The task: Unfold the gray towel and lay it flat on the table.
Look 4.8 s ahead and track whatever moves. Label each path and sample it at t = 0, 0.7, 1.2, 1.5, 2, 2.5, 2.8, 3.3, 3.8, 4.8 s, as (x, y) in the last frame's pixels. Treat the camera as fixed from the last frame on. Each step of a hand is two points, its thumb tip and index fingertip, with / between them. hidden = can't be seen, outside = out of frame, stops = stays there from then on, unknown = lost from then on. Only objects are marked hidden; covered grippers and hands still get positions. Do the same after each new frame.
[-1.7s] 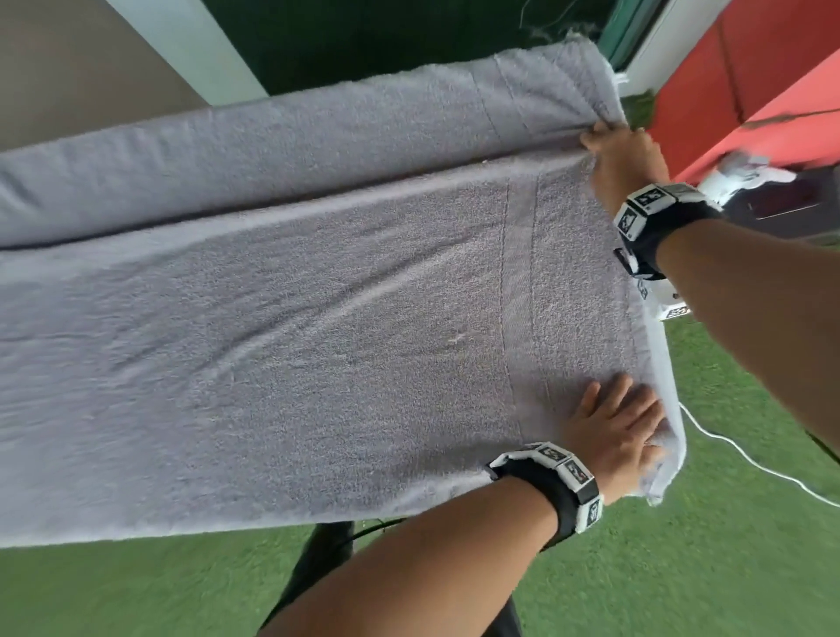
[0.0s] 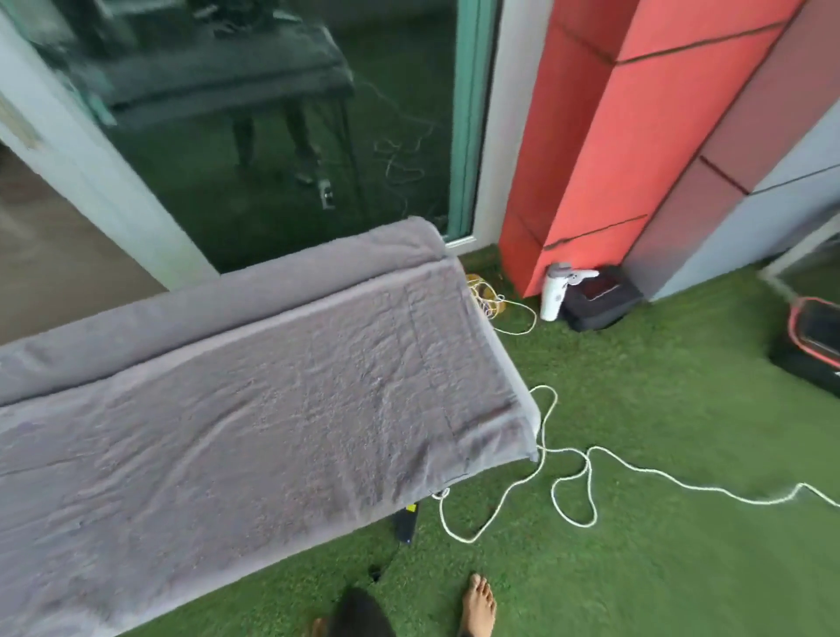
gray towel: (243, 414) (243, 414) (243, 414) (243, 414) (243, 414) (243, 414) (243, 414) hidden hidden (184, 416)

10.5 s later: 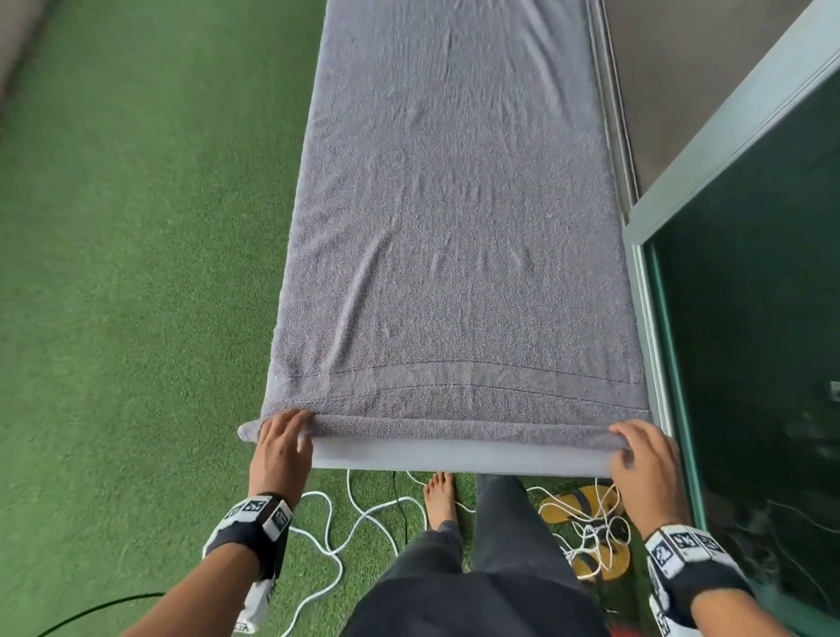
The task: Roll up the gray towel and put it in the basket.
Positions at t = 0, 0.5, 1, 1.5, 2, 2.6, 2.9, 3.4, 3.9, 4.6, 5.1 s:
gray towel: (462, 221) (458, 213) (458, 214) (458, 204) (458, 208) (457, 238) (461, 237) (459, 221) (454, 200) (459, 176) (462, 165)
left hand: (303, 446)/(309, 418) (302, 412)/(294, 391) (302, 421)/(313, 404) (301, 416)/(306, 409) (296, 426)/(308, 426) (294, 461)/(314, 430) (299, 477)/(309, 438) (292, 437)/(305, 413) (308, 399)/(314, 400) (312, 360)/(315, 368) (314, 366)/(323, 344)
right hand: (621, 461)/(612, 437) (633, 431)/(627, 421) (625, 435)/(608, 416) (612, 432)/(605, 422) (613, 409)/(601, 407) (611, 445)/(599, 420) (612, 430)/(600, 415) (616, 436)/(608, 434) (596, 392)/(589, 402) (590, 367)/(580, 365) (594, 372)/(583, 344)

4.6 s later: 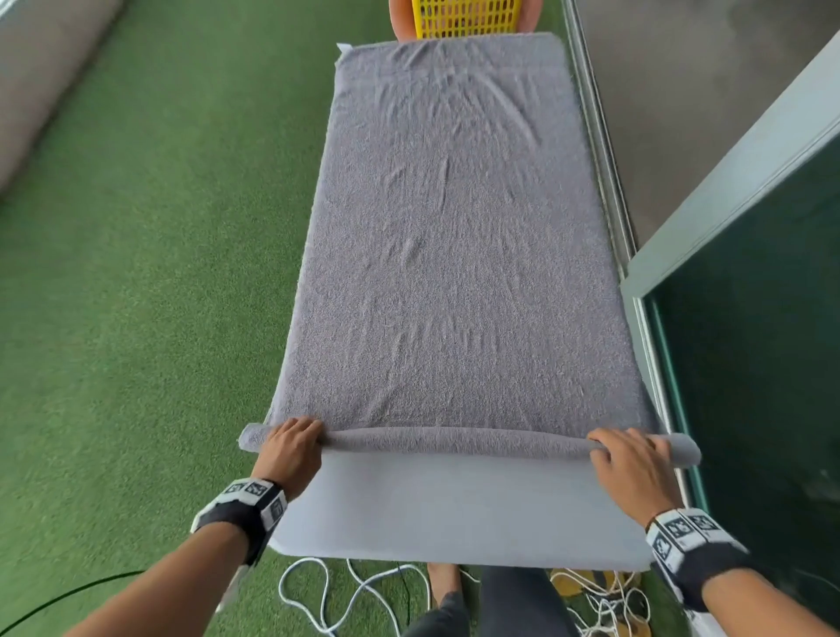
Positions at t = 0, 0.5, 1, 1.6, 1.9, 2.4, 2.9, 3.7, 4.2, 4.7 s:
gray towel: (462, 256) (464, 244) (463, 279) (464, 300) (462, 285) (461, 271) (461, 310) (460, 331) (461, 328) (462, 341)
left hand: (314, 442)/(316, 449) (315, 446)/(325, 421) (310, 485)/(318, 482) (306, 518)/(315, 479) (294, 468)/(308, 435) (320, 416)/(319, 409) (320, 511)/(323, 496) (316, 488)/(318, 488) (331, 475)/(334, 469) (320, 531)/(328, 501)
right hand: (599, 450)/(589, 446) (604, 453)/(591, 423) (613, 494)/(603, 483) (609, 525)/(600, 491) (613, 448)/(600, 423) (601, 425)/(589, 403) (597, 506)/(591, 471) (595, 493)/(585, 466) (594, 480)/(584, 465) (590, 513)/(575, 471)

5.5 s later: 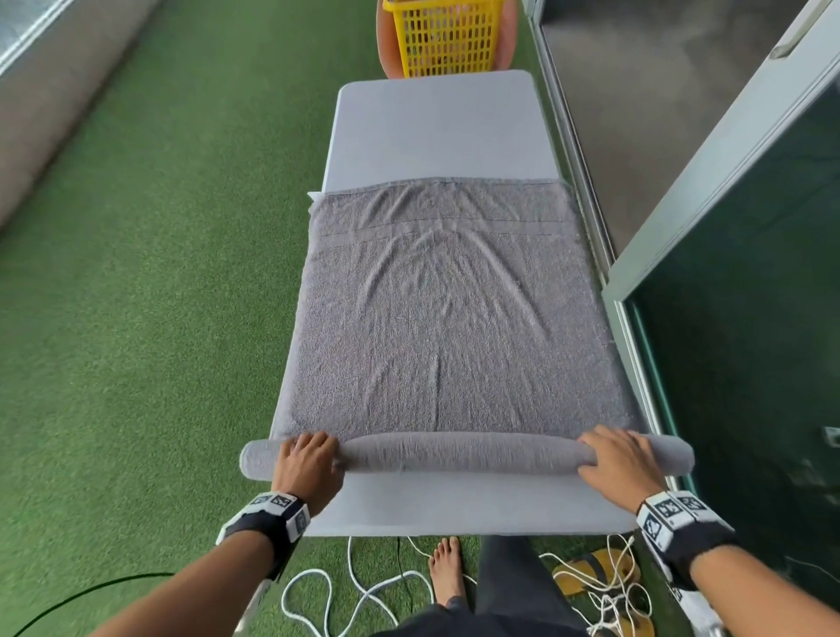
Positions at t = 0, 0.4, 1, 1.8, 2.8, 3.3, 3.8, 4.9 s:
gray towel: (457, 339) (457, 326) (451, 334) (451, 370) (453, 397) (450, 413) (448, 397) (448, 349)
left hand: (338, 467)/(333, 460) (341, 476)/(344, 451) (313, 469)/(323, 449) (345, 487)/(334, 440) (341, 486)/(333, 483) (324, 540)/(331, 499) (343, 505)/(338, 446) (349, 375)/(351, 360)
right hand: (581, 462)/(573, 442) (586, 448)/(575, 425) (566, 452)/(559, 423) (571, 466)/(571, 428) (595, 476)/(582, 460) (592, 528)/(578, 483) (559, 476)/(564, 423) (548, 359)/(544, 341)

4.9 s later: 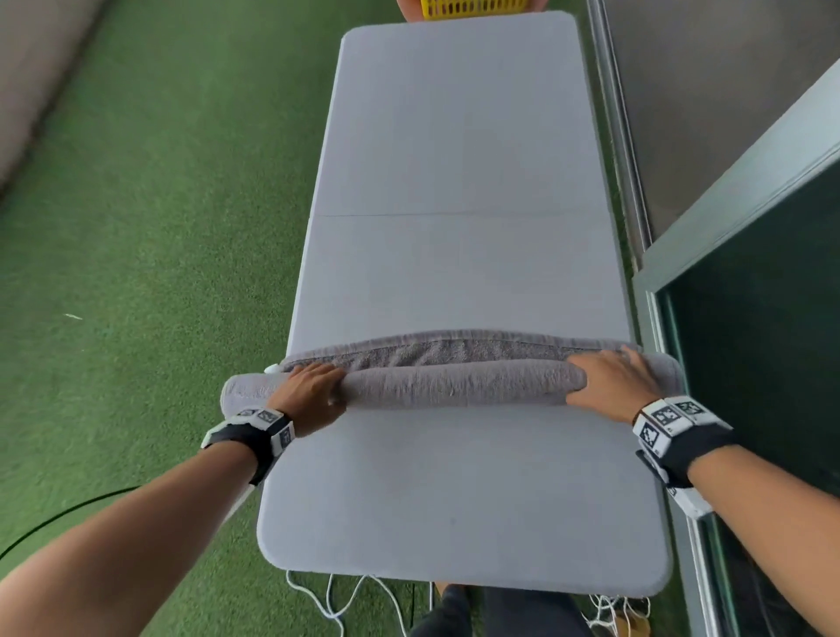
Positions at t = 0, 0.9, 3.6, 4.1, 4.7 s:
gray towel: (453, 376) (451, 395) hidden hidden hidden
left hand: (341, 401)/(343, 381) (419, 456)/(387, 437) unknown
right hand: (567, 395)/(564, 370) (499, 446)/(518, 416) unknown

